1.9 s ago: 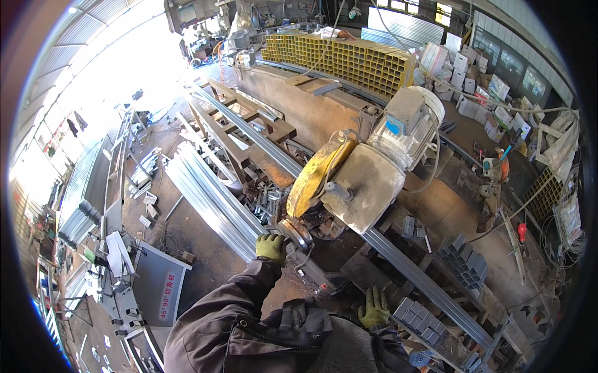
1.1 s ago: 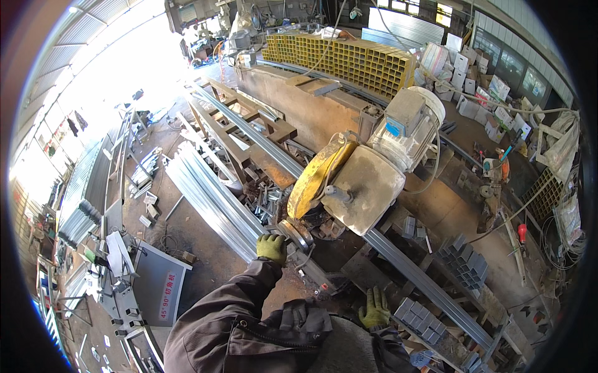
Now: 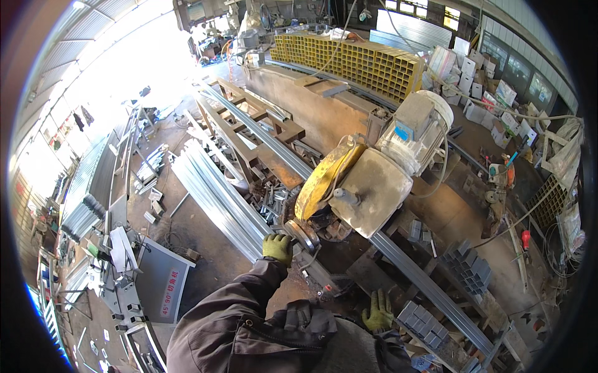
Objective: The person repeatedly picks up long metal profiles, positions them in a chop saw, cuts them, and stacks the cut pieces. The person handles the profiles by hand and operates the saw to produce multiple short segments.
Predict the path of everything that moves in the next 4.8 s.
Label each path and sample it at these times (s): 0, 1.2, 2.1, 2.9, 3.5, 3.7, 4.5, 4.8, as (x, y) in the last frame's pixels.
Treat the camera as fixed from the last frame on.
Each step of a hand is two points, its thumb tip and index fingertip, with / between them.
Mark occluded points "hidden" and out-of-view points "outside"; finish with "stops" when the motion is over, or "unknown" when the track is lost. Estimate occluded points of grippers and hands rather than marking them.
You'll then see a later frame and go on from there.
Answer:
short bundle of cut steel profiles: (429, 286) (429, 286) (432, 292) (445, 306) (495, 365) outside outside outside
left hand: (294, 242)/(290, 238) (290, 240)/(281, 227) (389, 265)/(404, 250) (387, 254)/(400, 246) (454, 309)/(462, 303) (442, 345)/(460, 342) (380, 331)/(408, 345) outside
right hand: (364, 310)/(375, 293) (361, 310)/(373, 294) (365, 338)/(372, 333) (365, 372)/(364, 372) outside outside outside outside

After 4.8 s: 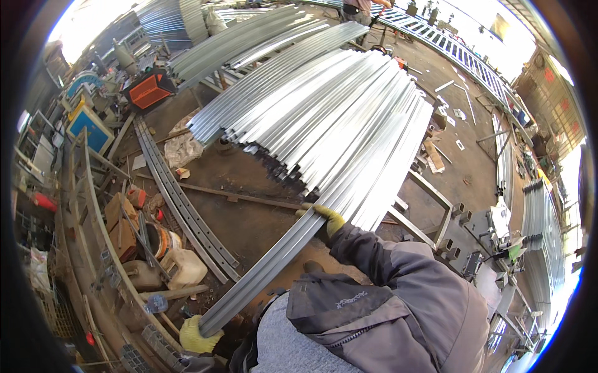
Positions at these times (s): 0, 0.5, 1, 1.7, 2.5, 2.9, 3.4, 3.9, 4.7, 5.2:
short bundle of cut steel profiles: (329, 198) (381, 156) (383, 155) hidden hidden hidden hidden hidden hidden hidden
left hand: (223, 334)/(201, 319) (330, 236)/(309, 218) (315, 231)/(306, 215) outside outside outside outside outside outside (172, 356)/(162, 361)
right hand: (316, 204)/(304, 205) (357, 172)/(360, 178) (367, 178)/(382, 177) (303, 209)/(303, 183) (277, 371)/(260, 369) outside outside (239, 322)/(235, 313) (207, 292)/(206, 286) (229, 273)/(231, 264)

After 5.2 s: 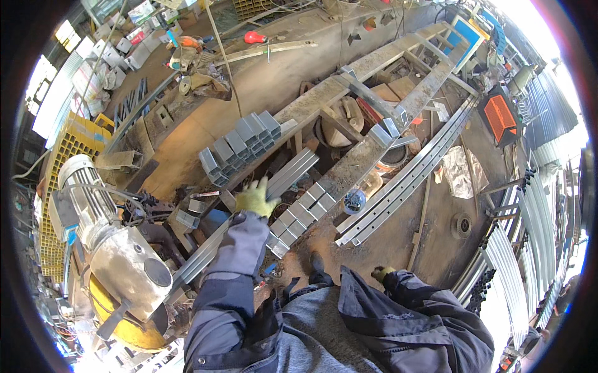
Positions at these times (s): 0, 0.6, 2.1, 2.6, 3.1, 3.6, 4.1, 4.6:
metal vise handwheel: (223, 350) (223, 350) (223, 350) (223, 350) (223, 350) (232, 330) (233, 326) (234, 324)
left hand: (274, 205)/(260, 181) (262, 215)/(263, 194) (274, 209)/(260, 176) (273, 213)/(256, 187) (217, 355)/(205, 357) (240, 331)/(236, 331) (241, 324)/(239, 324) (241, 321)/(239, 320)
right hand: (371, 273)/(375, 269) (355, 197)/(359, 173) (352, 202)/(356, 174) (358, 194)/(361, 167) (299, 229)/(289, 212) (264, 276)/(251, 264) (264, 271)/(251, 258) (267, 263)/(253, 249)

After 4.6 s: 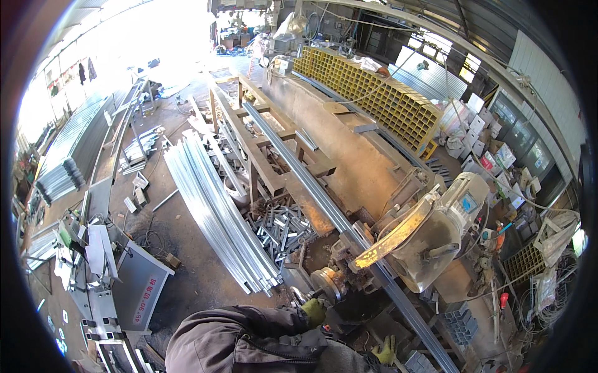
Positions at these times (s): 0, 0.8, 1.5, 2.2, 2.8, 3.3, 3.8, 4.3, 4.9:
left hand: (318, 317)/(316, 314) (324, 316)/(324, 311) (313, 285)/(310, 278) stops

